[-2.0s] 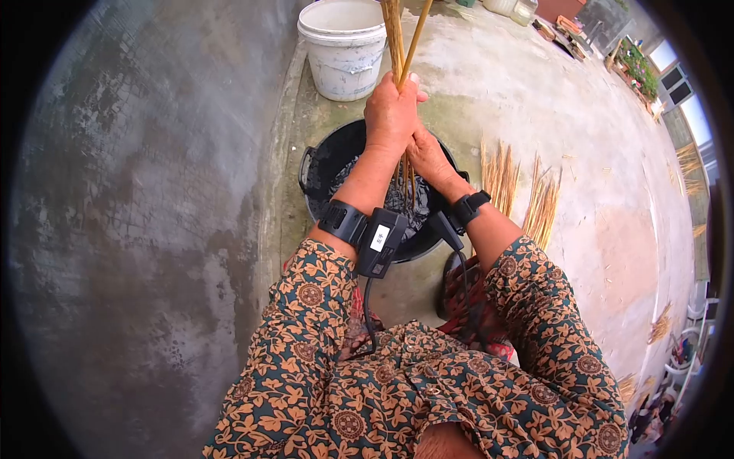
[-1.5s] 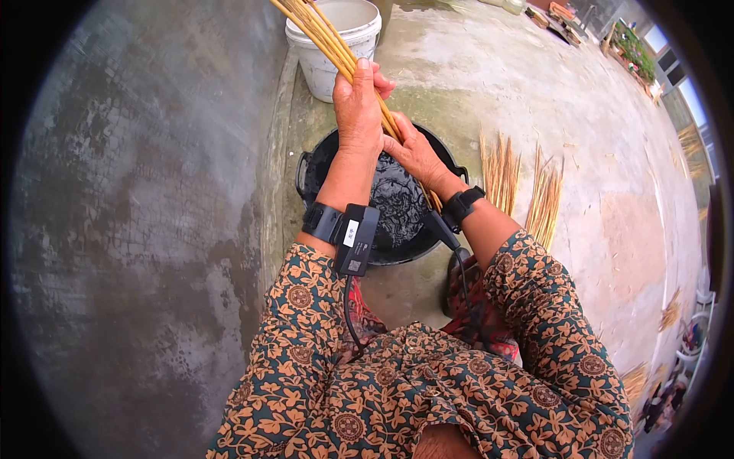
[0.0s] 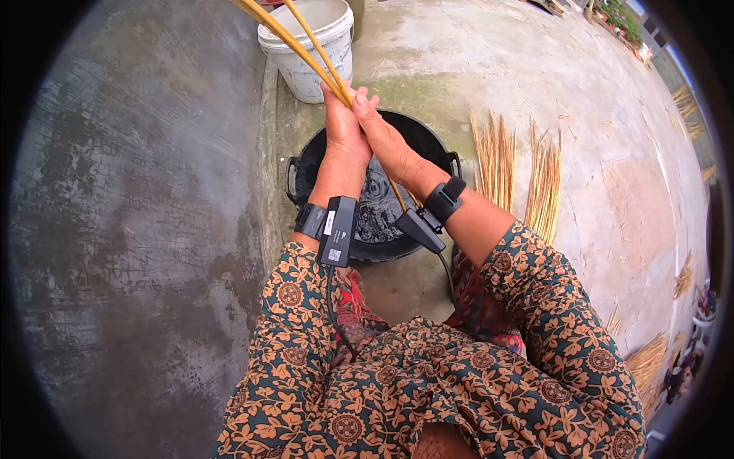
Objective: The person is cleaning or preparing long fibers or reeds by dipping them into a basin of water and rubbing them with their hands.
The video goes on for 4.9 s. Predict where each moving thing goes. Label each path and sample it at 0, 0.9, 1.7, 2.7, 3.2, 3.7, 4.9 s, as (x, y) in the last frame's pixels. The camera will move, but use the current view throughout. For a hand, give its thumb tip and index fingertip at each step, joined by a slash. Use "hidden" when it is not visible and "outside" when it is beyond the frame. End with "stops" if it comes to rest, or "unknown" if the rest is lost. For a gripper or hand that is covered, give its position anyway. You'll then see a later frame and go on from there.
small bundle of yellow reeds: (342, 94) (363, 77) (411, 81) (407, 73) (390, 74) (364, 79) (467, 65)
left hand: (323, 81)/(351, 81) (348, 76)/(380, 82) (357, 78)/(367, 83) (411, 104)/(415, 106) (361, 82)/(389, 87) (353, 82)/(385, 89) (423, 138)/(416, 135)
right hand: (363, 96)/(349, 91) (377, 81)/(352, 90) (396, 80)/(384, 88) (395, 76)/(387, 84) (381, 88)/(380, 87) (384, 87)/(363, 86) (458, 58)/(446, 67)

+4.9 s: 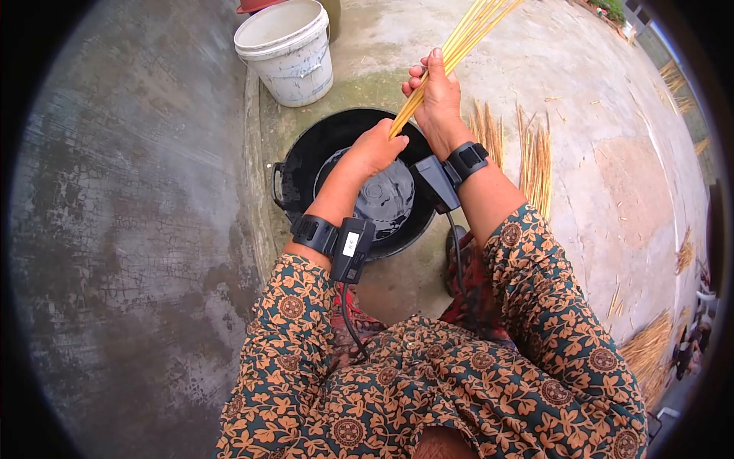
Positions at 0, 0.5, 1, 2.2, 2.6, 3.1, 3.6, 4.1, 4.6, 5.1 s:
small bundle of yellow reeds: (447, 57) (415, 59) (434, 58) (402, 52) (339, 77) (352, 68) (339, 71) (362, 67) (351, 73) (337, 71)
left hand: (407, 137)/(400, 135) (411, 116)/(407, 114) (413, 112)/(405, 123) (346, 87)/(357, 96) (322, 64)/(353, 62) (366, 75)/(376, 77) (355, 68)/(364, 64) (365, 74)/(376, 68) (366, 72)/(371, 67) (352, 68)/(355, 66)
right hand: (437, 50)/(425, 61) (392, 60)/(395, 65) (409, 51)/(413, 51) (384, 65)/(383, 60) (355, 118)/(354, 127) (360, 150)/(358, 151) (374, 132)/(359, 129) (372, 107)/(349, 112) (363, 106)/(354, 89) (361, 121)/(356, 134)

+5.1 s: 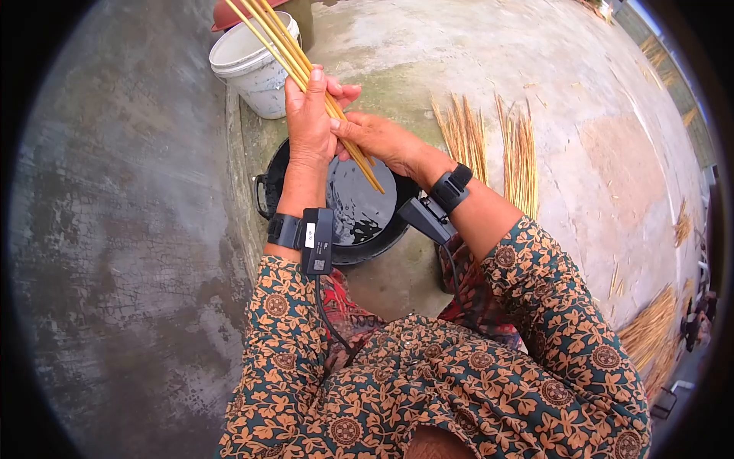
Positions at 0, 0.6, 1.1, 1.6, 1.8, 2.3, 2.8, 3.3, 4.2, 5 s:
small bundle of yellow reeds: (305, 76) (307, 74) (326, 94) (318, 91) (317, 91) (311, 93) (307, 92) (299, 91) (283, 80) (306, 72)
left hand: (318, 71)/(322, 69) (301, 71)/(317, 74) (293, 75)/(304, 86) (317, 81)/(319, 83) (317, 82)/(320, 87) (313, 84)/(317, 88) (322, 82)/(321, 85) (315, 81)/(314, 83) (300, 67)/(310, 77) (328, 70)/(338, 77)
right hand: (333, 121)/(331, 136) (330, 120)/(328, 136) (336, 112)/(332, 127) (337, 122)/(334, 141) (337, 122)/(330, 141) (338, 117)/(325, 137) (338, 120)/(328, 144) (340, 117)/(331, 134) (341, 188)/(341, 173) (335, 166)/(333, 109)

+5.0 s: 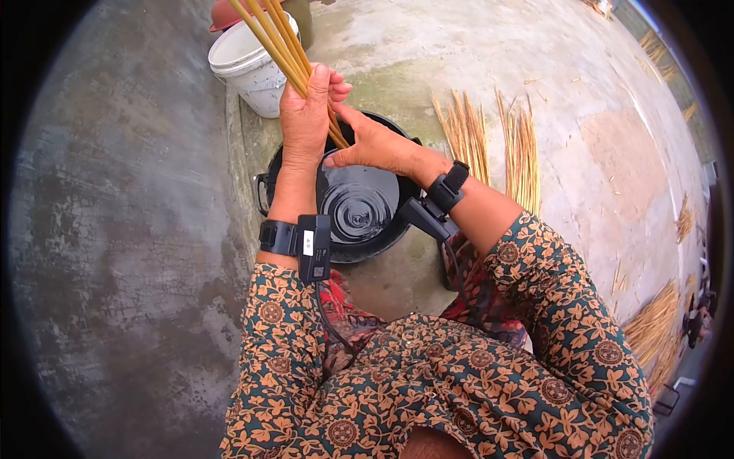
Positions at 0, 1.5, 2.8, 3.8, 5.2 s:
small bundle of yellow reeds: (296, 69) (472, 77) (466, 77) (287, 92) (593, 236)
left hand: (318, 65)/(329, 72) (348, 126)/(338, 112) (346, 127)/(336, 116) (305, 75)/(319, 75) (325, 120)/(325, 121)
right hand: (331, 165)/(328, 106) (433, 106)/(434, 110) (431, 95)/(432, 100) (334, 149)/(344, 153) (568, 256)/(562, 259)

